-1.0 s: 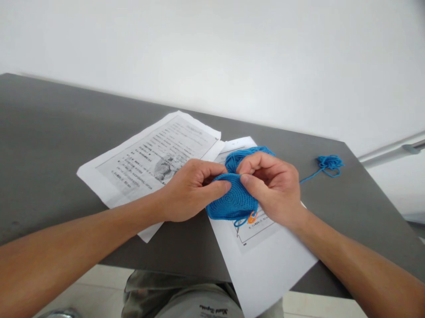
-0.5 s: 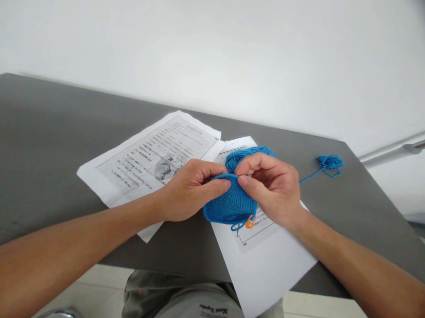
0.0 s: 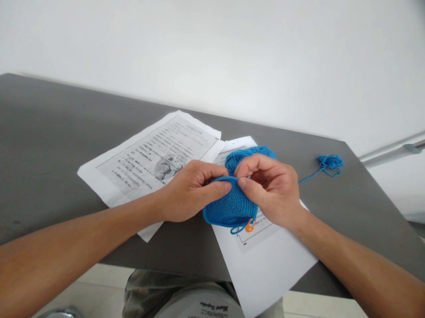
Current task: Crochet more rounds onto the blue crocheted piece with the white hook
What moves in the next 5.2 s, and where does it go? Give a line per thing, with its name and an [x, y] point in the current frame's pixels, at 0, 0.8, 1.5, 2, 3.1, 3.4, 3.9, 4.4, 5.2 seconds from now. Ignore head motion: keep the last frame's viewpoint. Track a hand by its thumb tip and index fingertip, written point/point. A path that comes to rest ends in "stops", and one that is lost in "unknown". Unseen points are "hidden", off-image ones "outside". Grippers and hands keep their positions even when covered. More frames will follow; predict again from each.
left hand: [232, 187]/[211, 197] [231, 187]/[222, 194] [230, 186]/[218, 195] [232, 188]/[217, 198] [233, 188]/[218, 198] [232, 190]/[217, 200] [233, 185]/[222, 196] [234, 185]/[221, 198] [234, 189]/[221, 200]

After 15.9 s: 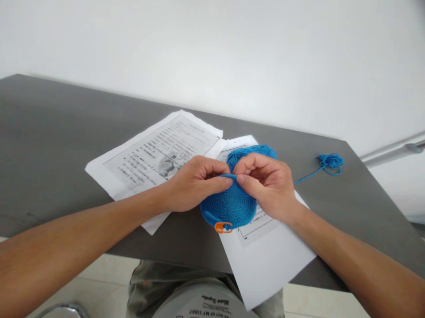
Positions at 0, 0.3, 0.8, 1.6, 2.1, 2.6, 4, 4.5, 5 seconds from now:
left hand: [233, 183]/[219, 193] [234, 183]/[219, 192] [234, 182]/[216, 190] [239, 181]/[223, 189] [240, 179]/[228, 189] [237, 180]/[226, 192] [237, 182]/[222, 193] [236, 180]/[221, 191] [235, 179]/[219, 191]

